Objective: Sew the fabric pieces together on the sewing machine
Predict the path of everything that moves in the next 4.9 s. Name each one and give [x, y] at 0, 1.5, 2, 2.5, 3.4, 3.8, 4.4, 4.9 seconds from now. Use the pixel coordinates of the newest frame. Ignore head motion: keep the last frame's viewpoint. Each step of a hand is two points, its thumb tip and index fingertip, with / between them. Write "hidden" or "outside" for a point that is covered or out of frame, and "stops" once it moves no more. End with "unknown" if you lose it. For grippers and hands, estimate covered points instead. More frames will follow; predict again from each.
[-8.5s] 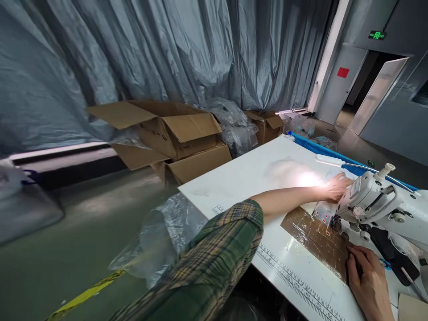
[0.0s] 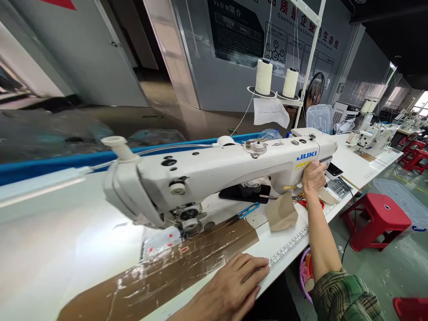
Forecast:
sheer pale pink fabric piece: hidden [183, 316] [108, 312] [138, 296] [143, 287] [175, 275] [161, 283] [162, 285]
left hand: [252, 285]/[273, 272] [216, 310]/[221, 302] outside [113, 282]/[115, 278] outside/[46, 294] [163, 274]/[177, 269] [148, 275]/[166, 268] [164, 269]/[179, 261]

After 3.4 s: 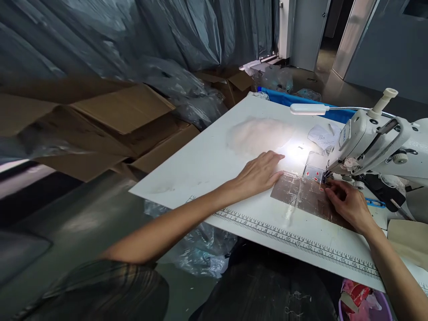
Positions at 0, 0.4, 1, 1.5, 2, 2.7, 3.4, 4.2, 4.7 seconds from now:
sheer pale pink fabric piece: [302, 189] [311, 197] [314, 198] [313, 199] [305, 187] [315, 194] stops
left hand: [281, 170]/[284, 161] [310, 191]/[315, 195] [313, 188]/[316, 191] [318, 191]/[323, 194] [319, 169]/[311, 169] [311, 192]/[310, 195] [312, 196]/[311, 199] stops
right hand: [326, 188]/[326, 183] [334, 189]/[329, 185] [323, 193]/[321, 198] [322, 194]/[320, 200] [319, 192]/[321, 196] [331, 190]/[322, 185] [329, 197]/[318, 186] [329, 198]/[318, 188] [330, 201]/[316, 192]

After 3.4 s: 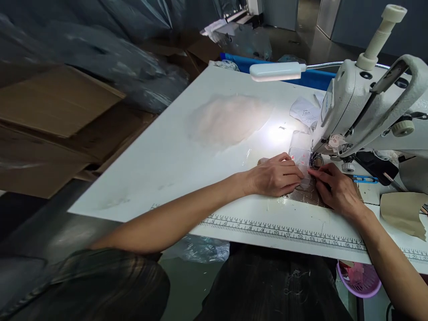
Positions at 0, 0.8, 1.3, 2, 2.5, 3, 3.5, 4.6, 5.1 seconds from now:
sheer pale pink fabric piece: [303, 181] [304, 183] [304, 183] [301, 176] [301, 175] [303, 174] [303, 169] stops
left hand: [300, 182]/[299, 185] [300, 182]/[301, 184] [299, 182]/[301, 185] [302, 188]/[306, 169] [301, 185]/[304, 170] [306, 181]/[305, 166] [305, 172]/[309, 162] [305, 171]/[312, 164] [304, 170]/[308, 162]
right hand: [319, 180]/[306, 170] [319, 181]/[307, 172] [320, 185]/[304, 176] [317, 188]/[303, 181] [316, 188]/[303, 182] [317, 189]/[302, 182] [316, 186]/[305, 176] stops

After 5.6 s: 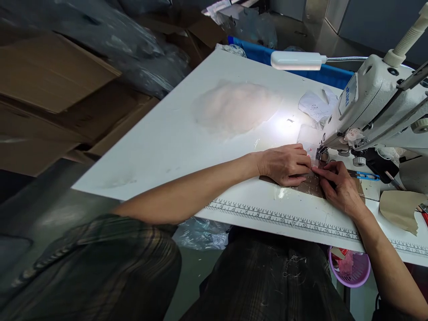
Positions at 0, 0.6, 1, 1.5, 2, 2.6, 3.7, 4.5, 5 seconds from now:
sheer pale pink fabric piece: [310, 168] [311, 161] [310, 155] [310, 153] [309, 148] [308, 145] [302, 139] [305, 132] [292, 124]
right hand: [322, 177]/[311, 169] [321, 177]/[310, 169] [320, 172]/[313, 162] [320, 172]/[314, 162] [331, 163]/[323, 164] [340, 189]/[335, 180] [344, 188]/[337, 183] [340, 188]/[333, 183] [339, 190]/[333, 183]

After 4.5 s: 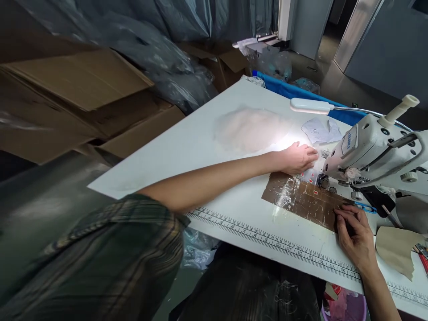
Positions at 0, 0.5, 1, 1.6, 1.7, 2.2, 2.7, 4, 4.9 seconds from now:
sheer pale pink fabric piece: [309, 158] [298, 150] [242, 138] [266, 160] [266, 160] [281, 200] [285, 204] [240, 177] [282, 212]
left hand: [311, 164]/[313, 162] [301, 156]/[309, 151] [240, 137]/[241, 131] [265, 165]/[261, 169] [264, 168]/[259, 172] [280, 219]/[276, 220] [284, 192]/[282, 192] [223, 146]/[228, 148] [287, 213]/[278, 200]
right hand: [338, 217]/[332, 211] [337, 220]/[332, 212] [332, 223]/[331, 213] [334, 223]/[332, 214] [333, 223]/[332, 214] [335, 222]/[332, 212] [337, 220]/[331, 211] [276, 183]/[267, 170] [330, 221]/[325, 219]

